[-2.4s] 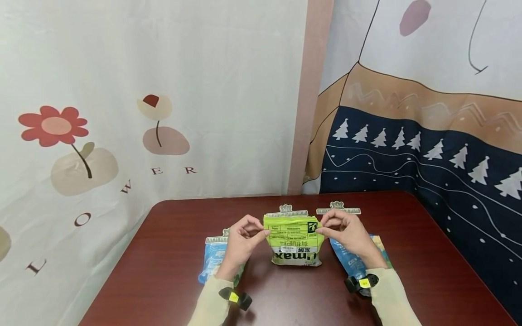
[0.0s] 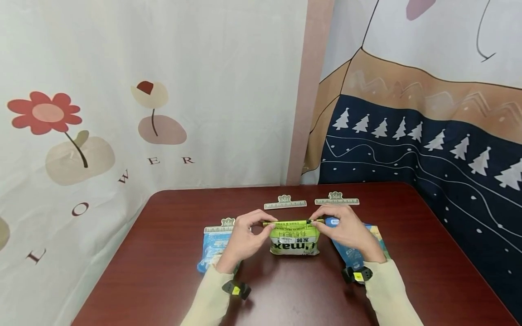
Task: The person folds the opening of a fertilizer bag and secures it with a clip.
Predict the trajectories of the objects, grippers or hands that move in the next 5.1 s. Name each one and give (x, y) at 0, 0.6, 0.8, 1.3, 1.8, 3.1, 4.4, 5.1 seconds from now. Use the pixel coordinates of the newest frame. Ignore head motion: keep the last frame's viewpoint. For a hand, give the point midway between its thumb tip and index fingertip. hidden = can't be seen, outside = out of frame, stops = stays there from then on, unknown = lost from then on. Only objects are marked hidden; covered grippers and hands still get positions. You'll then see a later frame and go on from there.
left hand: (270, 225) (285, 228) (284, 229) (282, 229) (277, 230) (268, 228) (262, 226) (261, 217)
right hand: (303, 224) (286, 230) (287, 230) (288, 232) (293, 230) (298, 226) (307, 224) (309, 222)

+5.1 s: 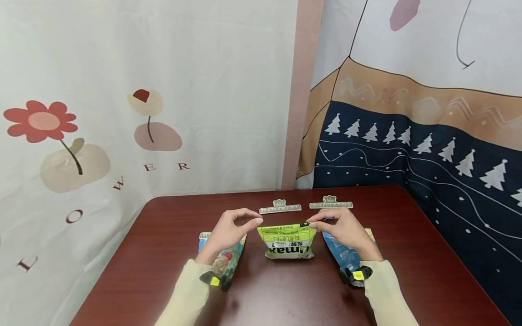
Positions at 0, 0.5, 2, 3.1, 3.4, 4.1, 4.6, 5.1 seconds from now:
pale green crown-shaped bag clip: (280, 208) (280, 208) (283, 208) (281, 211) (279, 208) (271, 196) (271, 195) (272, 205)
left hand: (255, 221) (261, 208) (275, 204) (273, 208) (272, 205) (262, 191) (256, 192) (256, 201)

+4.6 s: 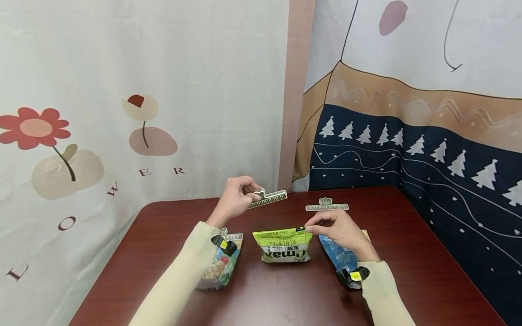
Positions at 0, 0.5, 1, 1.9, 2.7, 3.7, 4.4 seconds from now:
pale green crown-shaped bag clip: (266, 198) (267, 208) (270, 218) (278, 226) (284, 227) stops
left hand: (251, 195) (251, 204) (253, 215) (260, 223) (265, 225) (275, 226) (280, 228)

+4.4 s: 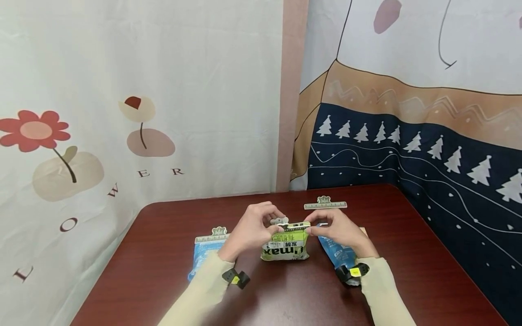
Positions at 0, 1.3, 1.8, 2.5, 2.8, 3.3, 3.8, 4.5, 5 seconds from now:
lime green and white fertilizer bag: (285, 244) (276, 241) (272, 247) (268, 256) (267, 258) (267, 257) (267, 257) (262, 254) (262, 254)
pale green crown-shaped bag clip: (285, 226) (274, 222) (271, 221) (267, 226) (265, 229) stops
left hand: (278, 226) (251, 228) (247, 226) (243, 232) (241, 236) (243, 237) (244, 233) (283, 216) (306, 224)
right hand: (299, 228) (298, 225) (292, 224) (286, 229) (283, 233) (284, 235) (285, 227) (324, 210) (353, 217)

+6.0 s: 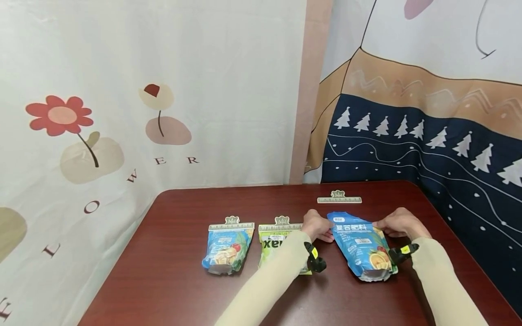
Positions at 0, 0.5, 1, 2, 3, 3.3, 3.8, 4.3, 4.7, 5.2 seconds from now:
large blue fertilizer pouch with cut corner: (360, 244) (359, 242) (357, 239) (349, 226) (348, 223) (349, 224) (349, 221) (350, 225) (352, 229) (352, 231)
left hand: (325, 225) (326, 227) (325, 222) (320, 208) (322, 213) (321, 211) (323, 211) (325, 213) stops
right hand: (373, 226) (371, 225) (368, 219) (370, 204) (377, 212) (376, 211) (374, 209) (368, 211) (368, 214) (367, 215)

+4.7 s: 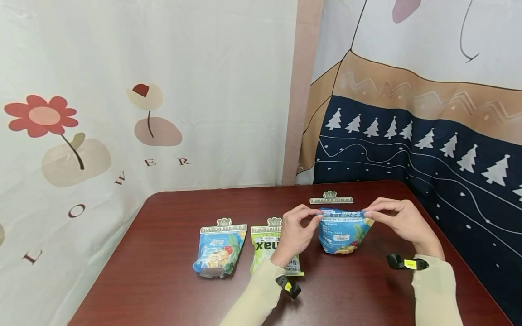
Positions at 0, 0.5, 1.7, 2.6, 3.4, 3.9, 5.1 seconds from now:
left hand: (317, 215) (317, 217) (340, 217) (334, 216) (325, 218) (319, 217) (318, 216)
right hand: (359, 214) (358, 216) (342, 216) (349, 215) (354, 215) (358, 215) (363, 203)

